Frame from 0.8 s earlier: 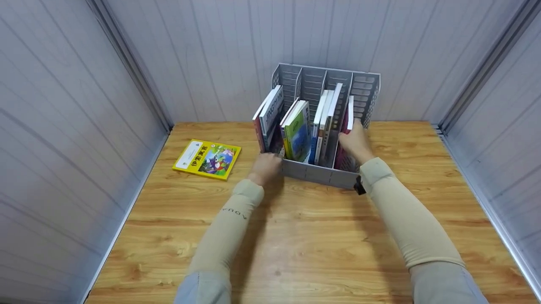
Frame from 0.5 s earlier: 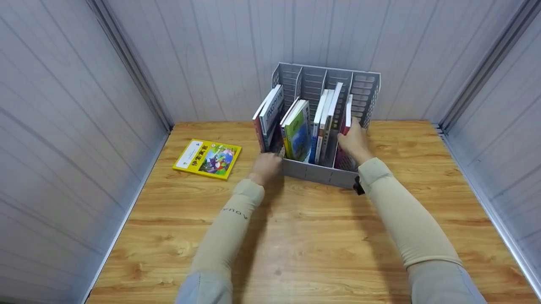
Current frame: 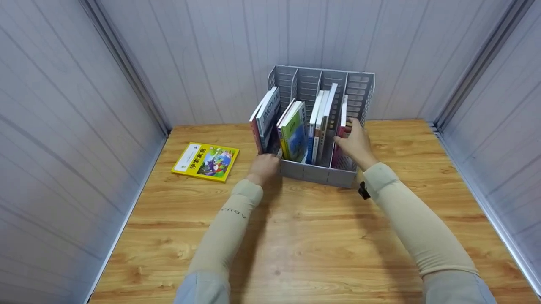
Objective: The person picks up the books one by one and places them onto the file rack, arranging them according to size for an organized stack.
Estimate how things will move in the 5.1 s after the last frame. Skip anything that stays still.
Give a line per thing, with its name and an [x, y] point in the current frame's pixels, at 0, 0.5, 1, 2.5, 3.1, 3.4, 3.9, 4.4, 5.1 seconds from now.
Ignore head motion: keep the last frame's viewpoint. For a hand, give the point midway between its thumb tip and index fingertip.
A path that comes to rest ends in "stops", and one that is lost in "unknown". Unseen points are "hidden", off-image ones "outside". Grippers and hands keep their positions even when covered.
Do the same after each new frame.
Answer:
yellow illustrated book: [205, 161] [205, 161] [205, 161] [211, 164] [214, 165] [214, 164] [215, 164] [219, 164] [223, 155]
left hand: [273, 161] [269, 155] [232, 157] [211, 187] [209, 177] [212, 178] [208, 178] [211, 173] [213, 159]
right hand: [339, 126] [343, 135] [337, 153] [320, 169] stops

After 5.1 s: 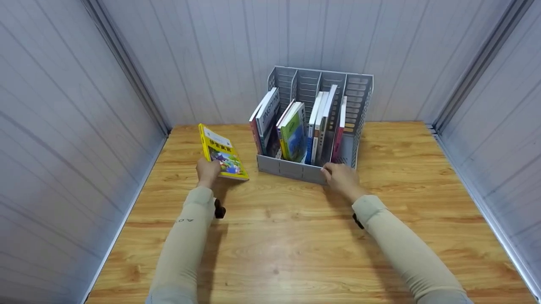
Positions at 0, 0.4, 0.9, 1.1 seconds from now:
yellow illustrated book: [222, 155] [219, 135] [223, 109] hidden
left hand: [213, 159] [213, 146] [216, 128] unknown
right hand: [319, 170] [319, 162] [313, 142] unknown

